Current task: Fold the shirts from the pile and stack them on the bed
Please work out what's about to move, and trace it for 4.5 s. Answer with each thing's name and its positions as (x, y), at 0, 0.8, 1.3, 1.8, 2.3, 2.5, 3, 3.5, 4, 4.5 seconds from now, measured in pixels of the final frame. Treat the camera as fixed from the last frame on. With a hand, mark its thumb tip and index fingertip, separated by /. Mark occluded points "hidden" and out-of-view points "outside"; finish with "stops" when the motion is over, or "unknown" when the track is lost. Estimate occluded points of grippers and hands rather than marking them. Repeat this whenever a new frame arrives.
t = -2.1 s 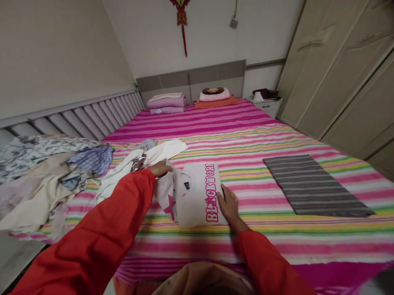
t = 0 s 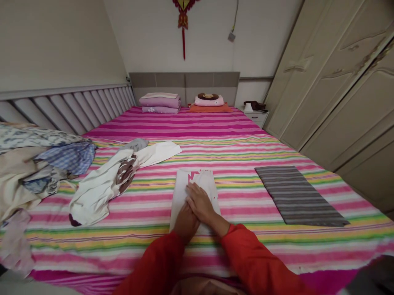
left hand: (201, 217)/(205, 205) (192, 187)/(194, 180) (201, 188)/(205, 178) (190, 177)/(191, 171) (182, 181)/(180, 174) (194, 193)/(194, 185) (173, 208)/(175, 198) (172, 232)/(175, 214) (178, 215)/(183, 203) (193, 234)/(198, 220)
right hand: (188, 197)/(186, 186) (209, 170)/(209, 173) (194, 180)/(192, 173) (204, 180)/(205, 173) (206, 179)/(205, 174) (197, 192)/(196, 185) (199, 195)/(199, 187) unknown

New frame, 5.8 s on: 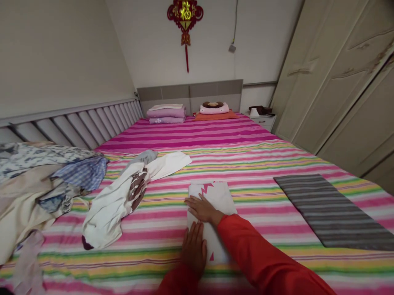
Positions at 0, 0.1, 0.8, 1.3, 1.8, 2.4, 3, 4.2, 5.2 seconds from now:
pale grey shirt with pink print: (211, 215) (211, 214) (213, 215) (216, 220) (215, 219) (216, 221) (216, 218) (218, 221) (343, 193)
left hand: (200, 239)/(203, 223) (201, 239)/(203, 223) (199, 239)/(203, 224) (199, 236)/(203, 220) (199, 246)/(200, 228) (207, 213)/(206, 201) (205, 190)/(200, 182) (175, 210)/(170, 205) (174, 209)/(169, 206)
right hand: (189, 209)/(183, 202) (188, 204)/(183, 197) (201, 187)/(203, 178) (224, 197)/(227, 188) (221, 217)/(224, 204) (232, 217)/(236, 207) (232, 217)/(235, 208) (224, 208)/(225, 204) (329, 175)/(323, 173)

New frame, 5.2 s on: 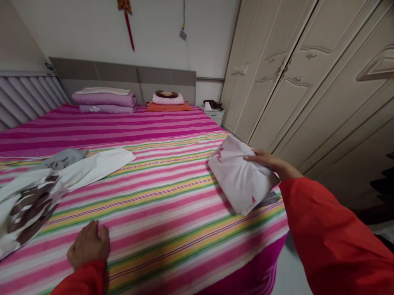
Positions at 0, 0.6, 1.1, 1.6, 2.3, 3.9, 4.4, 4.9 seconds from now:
pale grey shirt with pink print: (242, 174) (246, 180) (246, 183) (246, 184) (246, 183) (241, 194) stops
white T-shirt with brown print: (43, 190) (43, 190) (43, 190) (43, 190) (43, 190) (38, 206) (119, 223) (137, 216)
left hand: (100, 224)/(97, 221) (101, 224)/(96, 221) (101, 225)/(96, 221) (101, 224)/(96, 220) (100, 224)/(95, 221) outside (154, 275)/(155, 273) (105, 274)/(105, 264)
right hand: (241, 159)/(240, 158) (252, 170)/(252, 170) (253, 172)/(254, 173) (254, 177)/(261, 176) (246, 178)/(249, 170) (176, 220)/(179, 209) stops

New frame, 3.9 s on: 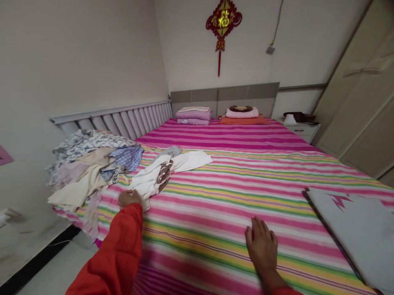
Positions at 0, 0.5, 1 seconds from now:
white T-shirt with brown print: (159, 174) (195, 205) (207, 208)
left hand: (132, 185)/(132, 187) (228, 261)/(227, 260) (195, 233)/(194, 227)

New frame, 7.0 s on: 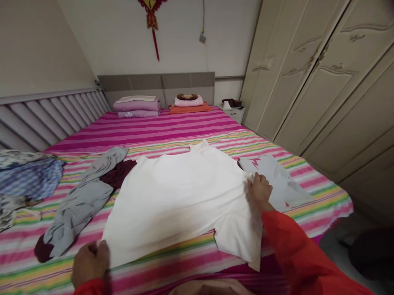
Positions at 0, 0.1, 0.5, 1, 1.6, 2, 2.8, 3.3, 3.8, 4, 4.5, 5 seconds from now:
white T-shirt with brown print: (182, 201) (181, 200) (183, 199) (183, 200) (185, 198) (184, 198) (189, 199) (186, 195) (187, 193) (187, 194) (185, 195) (182, 191)
right hand: (251, 178)/(254, 174) (227, 189)/(229, 180) (221, 204)/(218, 194) (243, 197)/(243, 189) (207, 215)/(206, 201) (203, 205)/(200, 196) (212, 181)/(211, 174) (214, 180)/(215, 173) (214, 180)/(214, 173) (214, 179)/(215, 173) (214, 179)/(214, 172) (201, 172)/(199, 166)

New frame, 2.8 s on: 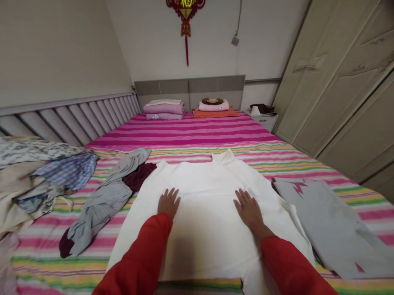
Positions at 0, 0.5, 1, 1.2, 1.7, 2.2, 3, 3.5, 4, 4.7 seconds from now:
white T-shirt with brown print: (206, 217) (204, 212) (206, 210) (205, 211) (203, 211) (200, 206) (201, 205) stops
left hand: (177, 198)/(178, 190) (153, 168)/(153, 163) (160, 159)/(160, 157) (204, 190)/(206, 185) (176, 191)/(173, 184) (174, 190)/(169, 184) (173, 192)/(169, 186) (173, 193)/(170, 185) (174, 193)/(171, 186) (211, 176)/(211, 169)
right hand: (236, 201)/(235, 191) (238, 200)/(240, 191) (239, 200)/(239, 191) (239, 199)/(240, 191) (239, 198)/(239, 189) (223, 186)/(221, 179) (230, 151)/(231, 151) (198, 182)/(195, 176) (222, 173)/(223, 166) (221, 182)/(222, 175)

